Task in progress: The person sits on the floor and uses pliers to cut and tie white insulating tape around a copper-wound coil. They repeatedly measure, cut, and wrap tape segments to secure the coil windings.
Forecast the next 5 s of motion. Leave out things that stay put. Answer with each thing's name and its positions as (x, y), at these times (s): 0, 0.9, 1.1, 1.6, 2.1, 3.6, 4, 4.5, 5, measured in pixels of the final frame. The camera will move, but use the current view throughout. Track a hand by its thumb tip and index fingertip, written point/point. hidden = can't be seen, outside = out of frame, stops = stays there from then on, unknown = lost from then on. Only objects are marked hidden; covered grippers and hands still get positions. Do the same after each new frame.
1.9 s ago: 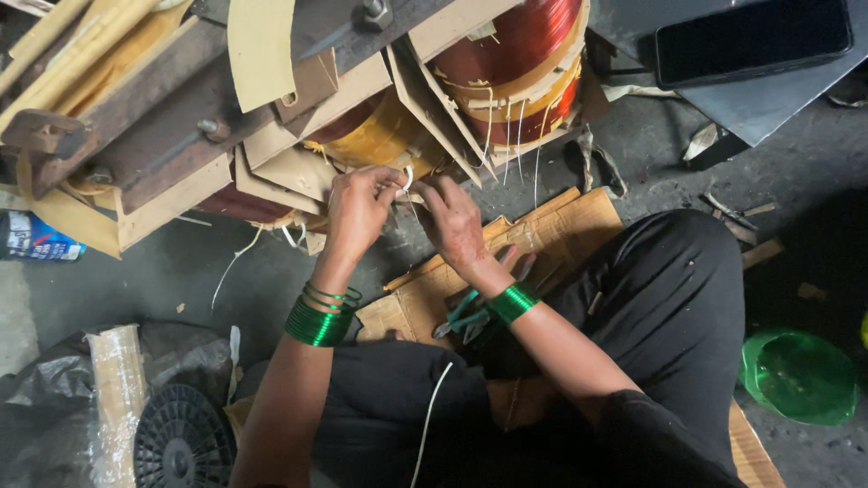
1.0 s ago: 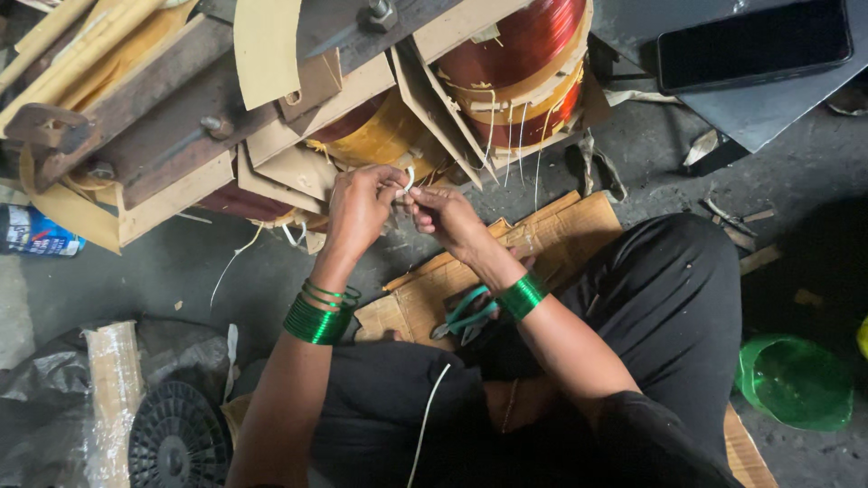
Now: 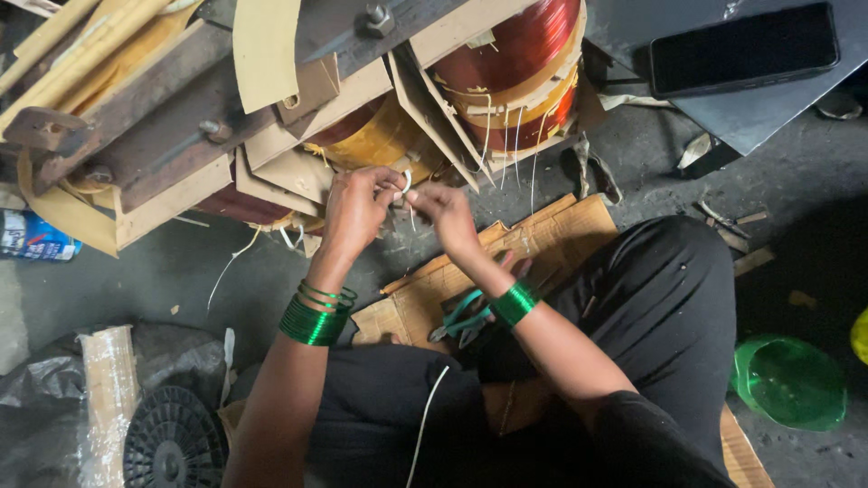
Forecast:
teal-handled cutting pliers: (462, 319) (462, 319) (462, 319) (462, 319) (462, 319) (466, 315) (420, 263) (417, 238) (423, 253)
right hand: (408, 198)/(410, 192) (430, 196)/(437, 186) (412, 195)/(419, 188) (415, 204)/(423, 193) (422, 197)/(433, 188) (454, 319)/(451, 309) (408, 262)/(406, 256) (406, 237)/(403, 238) (406, 246)/(408, 258)

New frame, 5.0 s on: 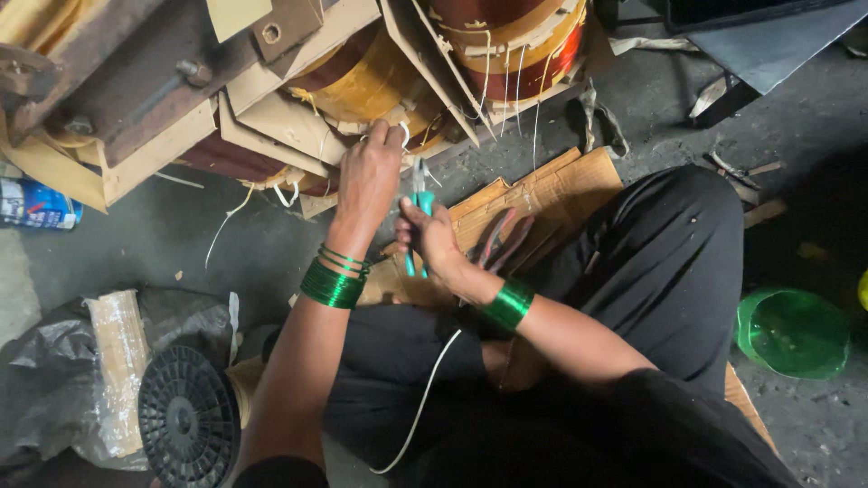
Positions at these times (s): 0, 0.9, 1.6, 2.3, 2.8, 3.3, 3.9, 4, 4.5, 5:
teal-handled cutting pliers: (420, 207) (448, 279) (435, 249) (433, 273) (447, 277) (427, 287) (428, 298) (425, 311) (427, 291) (422, 280)
long white insulating sleeve: (422, 404) (422, 404) (408, 314) (389, 319) (394, 324) (390, 330) (395, 322) (395, 321) (431, 283) (416, 272)
short white sleeve piece: hidden hidden hidden hidden hidden hidden hidden hidden (393, 227) (436, 228)
left hand: (394, 147)/(394, 138) (409, 190)/(386, 151) (419, 255)/(421, 239) (416, 266)/(417, 234) (427, 273)/(431, 240) (423, 277)/(429, 241) (406, 261)/(397, 225) (405, 260)/(395, 224) (404, 254)/(398, 232) (438, 274)/(438, 244)
right hand: (405, 204)/(407, 217) (417, 247)/(415, 255) (460, 245)/(461, 245) (466, 277)/(461, 259) (469, 286)/(473, 284) (460, 291)/(460, 280) (467, 299)/(461, 284) (468, 313)/(460, 291) (460, 290)/(461, 259) (460, 280)/(459, 256)

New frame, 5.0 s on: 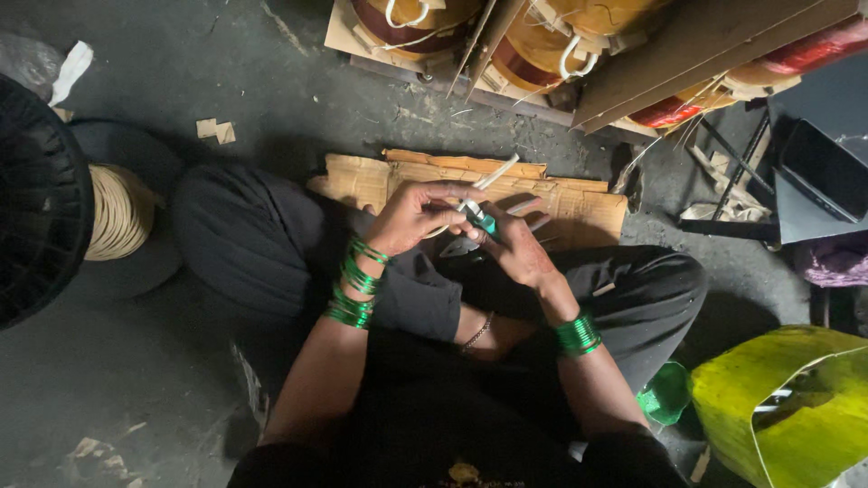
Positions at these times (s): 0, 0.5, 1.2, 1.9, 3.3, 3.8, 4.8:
teal-handled cutting pliers: (483, 221) (487, 230) (491, 216) (585, 246) stops
long white insulating sleeve: (464, 206) (459, 225) hidden hidden (519, 204) hidden hidden
short white sleeve piece: (494, 174) (507, 176) (481, 169) hidden (688, 149) (637, 158) (624, 195)
short white sleeve piece: hidden hidden (485, 167) hidden (570, 227) stops
left hand: (463, 218)/(481, 189) (466, 222)/(485, 195) (462, 217)/(471, 184) (632, 102)/(634, 100) (663, 83)/(663, 85) stops
right hand: (469, 235)/(472, 210) (470, 244)/(466, 222) (500, 200)/(498, 181) (566, 206)/(569, 199) (694, 145)/(676, 129) (636, 159)/(634, 142) (628, 171)/(622, 155)

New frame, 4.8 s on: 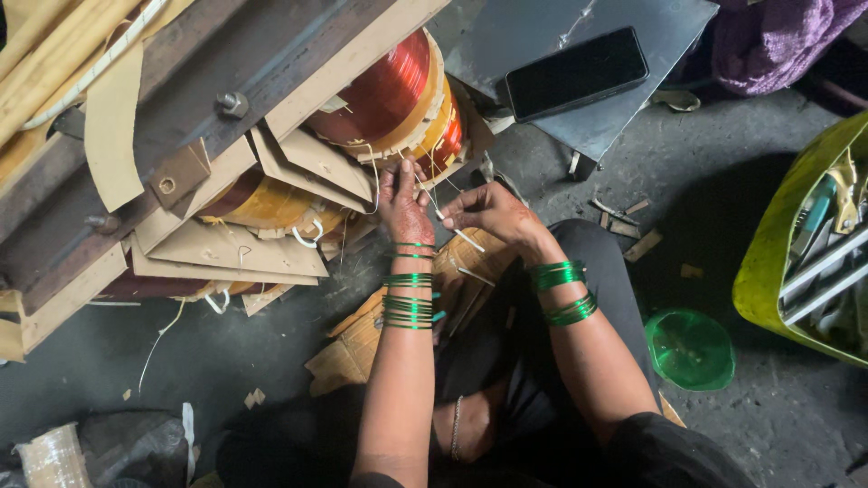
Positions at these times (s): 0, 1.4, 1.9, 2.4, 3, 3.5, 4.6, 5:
short white sleeve piece: (464, 236) (422, 188) (410, 174) (415, 182) (414, 181) (416, 186) (406, 166) (406, 166)
short white sleeve piece: (476, 277) (476, 277) (476, 277) (476, 277) (476, 277) (476, 277) (467, 233) (463, 215)
left hand: (406, 158)/(405, 157) (399, 156)/(394, 157) (398, 168)/(396, 157) (397, 160)/(406, 159) (390, 146)/(404, 144) (401, 147)/(414, 153) (425, 150)/(433, 142) (433, 184)/(435, 175)
right hand: (441, 224)/(434, 215) (428, 207)/(426, 208) (421, 196)/(415, 203) (422, 210)/(428, 222) (424, 206)/(434, 217) (419, 208)/(429, 217) (449, 247)/(452, 245) (473, 223)/(457, 209)

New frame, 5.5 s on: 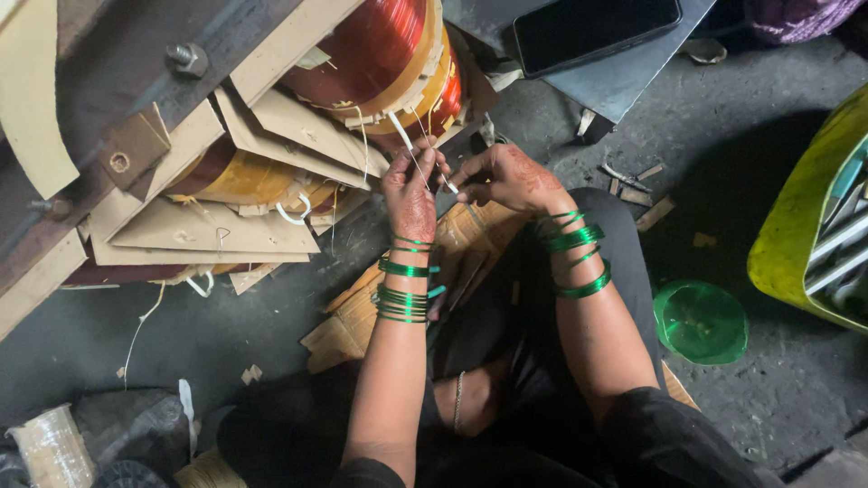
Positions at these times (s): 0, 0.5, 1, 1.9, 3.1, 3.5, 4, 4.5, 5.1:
short white sleeve piece: (454, 190) (467, 205) (443, 147) (431, 129) (436, 139) (438, 138) (424, 119) (427, 132) (418, 116)
left hand: (430, 152)/(431, 142) (431, 151)/(431, 141) (427, 144)/(434, 126) (408, 114)/(421, 106) (420, 135)/(451, 134) (412, 109)/(428, 106) (394, 158)/(397, 148) (421, 106)/(410, 127) (396, 164)/(413, 143)
right hand: (463, 198)/(448, 186) (459, 194)/(451, 183) (439, 134)/(447, 121) (458, 149)/(451, 147) (462, 159)/(461, 162) (455, 163)/(453, 167) (443, 135)/(432, 140) (422, 143)/(416, 143) (417, 129)/(412, 128)

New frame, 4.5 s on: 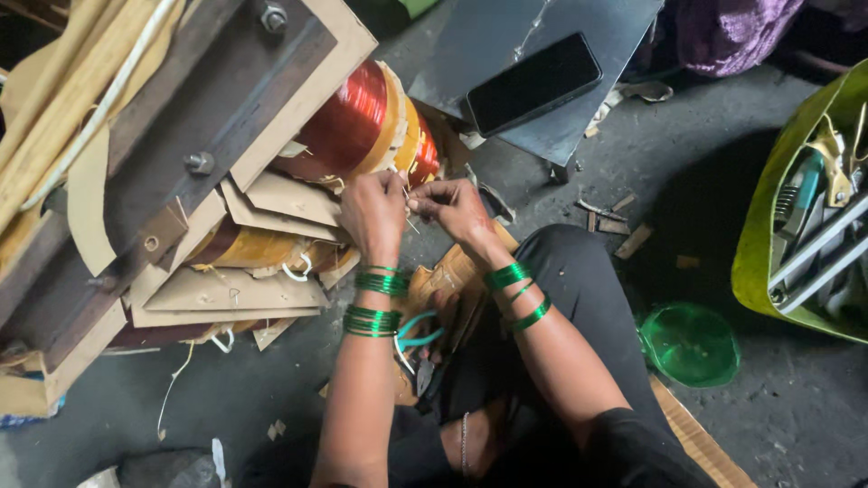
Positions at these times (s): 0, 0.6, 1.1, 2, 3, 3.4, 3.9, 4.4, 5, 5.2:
short white sleeve piece: (408, 191) (398, 179) stops
left hand: (401, 170)/(395, 188) (382, 221)/(394, 202) (395, 189)/(390, 180) (386, 184)/(395, 179) stops
right hand: (404, 201)/(401, 201) (398, 190)/(395, 189) (401, 192)/(391, 188) (402, 197)/(400, 180) (395, 186)/(395, 184) (414, 190)/(411, 166) (405, 180)/(405, 192) (396, 185)/(393, 190) (399, 188)/(403, 190) (405, 179)/(407, 195)

